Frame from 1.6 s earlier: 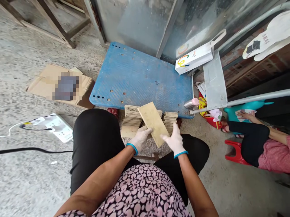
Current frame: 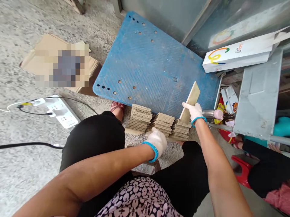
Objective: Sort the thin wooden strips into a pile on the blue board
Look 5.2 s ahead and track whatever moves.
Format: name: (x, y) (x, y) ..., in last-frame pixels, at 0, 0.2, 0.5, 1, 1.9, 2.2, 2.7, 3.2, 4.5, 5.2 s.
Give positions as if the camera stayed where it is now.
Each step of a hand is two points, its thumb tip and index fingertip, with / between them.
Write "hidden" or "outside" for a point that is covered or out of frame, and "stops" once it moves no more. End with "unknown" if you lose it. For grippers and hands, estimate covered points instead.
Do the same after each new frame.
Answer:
thin pale wooden strip: hidden hidden hidden hidden hidden hidden hidden (172, 138) (182, 147) (175, 134)
left hand: (174, 152)/(161, 146) (175, 158)/(162, 152) (171, 158)/(162, 154) (170, 152)/(169, 146) (155, 164)/(161, 154) (150, 165)/(158, 157) (156, 149)/(158, 148) (159, 144)/(159, 138) (166, 148)/(168, 141) (183, 129)/(180, 130)
right hand: (182, 104)/(190, 104) (180, 103)/(192, 101) (178, 104)/(192, 102) (179, 105)/(192, 103) (189, 128)/(197, 126) (177, 139)/(194, 134) (173, 136)/(190, 134) (173, 136)/(189, 134) (187, 150)/(208, 143) (177, 141)/(197, 128)

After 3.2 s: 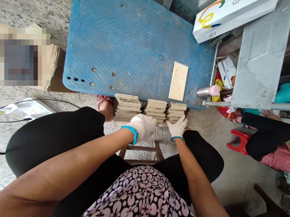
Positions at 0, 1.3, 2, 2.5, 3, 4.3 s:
thin pale wooden strip: (166, 124) (175, 132) (164, 120) (164, 111) (180, 90) (178, 81)
left hand: (150, 132)/(151, 126) (158, 135)/(161, 128) (171, 113)/(170, 115) (171, 105)/(170, 106) (173, 112)/(170, 112) (144, 121)/(147, 115)
right hand: (168, 121)/(185, 116) (181, 134)/(203, 123) (167, 127)/(189, 109) (151, 124)/(172, 105) (170, 93)/(184, 88) (170, 85)/(184, 80)

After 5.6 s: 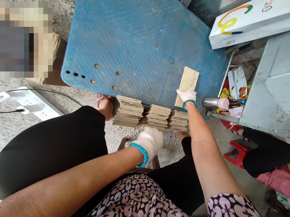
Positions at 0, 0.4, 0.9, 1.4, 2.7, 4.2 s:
thin pale wooden strip: hidden hidden hidden hidden (183, 138) (189, 86)
left hand: (157, 144)/(158, 141) (156, 141)/(155, 140) (155, 143)/(157, 139) (152, 149)/(156, 144) (173, 144)/(170, 142) (151, 140)/(154, 134)
right hand: (177, 91)/(193, 88) (177, 92)/(192, 89) (187, 103)/(200, 100) (168, 128)/(188, 125) (180, 149)/(206, 136) (179, 88)/(196, 86)

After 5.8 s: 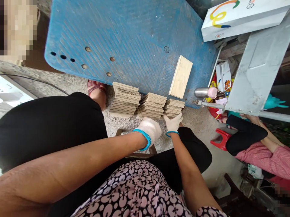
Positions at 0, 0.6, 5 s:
thin pale wooden strip: hidden (178, 121) (183, 76)
left hand: (151, 137)/(155, 133) (160, 125)/(162, 124) (165, 125)/(166, 122)
right hand: (164, 115)/(182, 114) (178, 121)/(197, 117) (178, 121)/(198, 116)

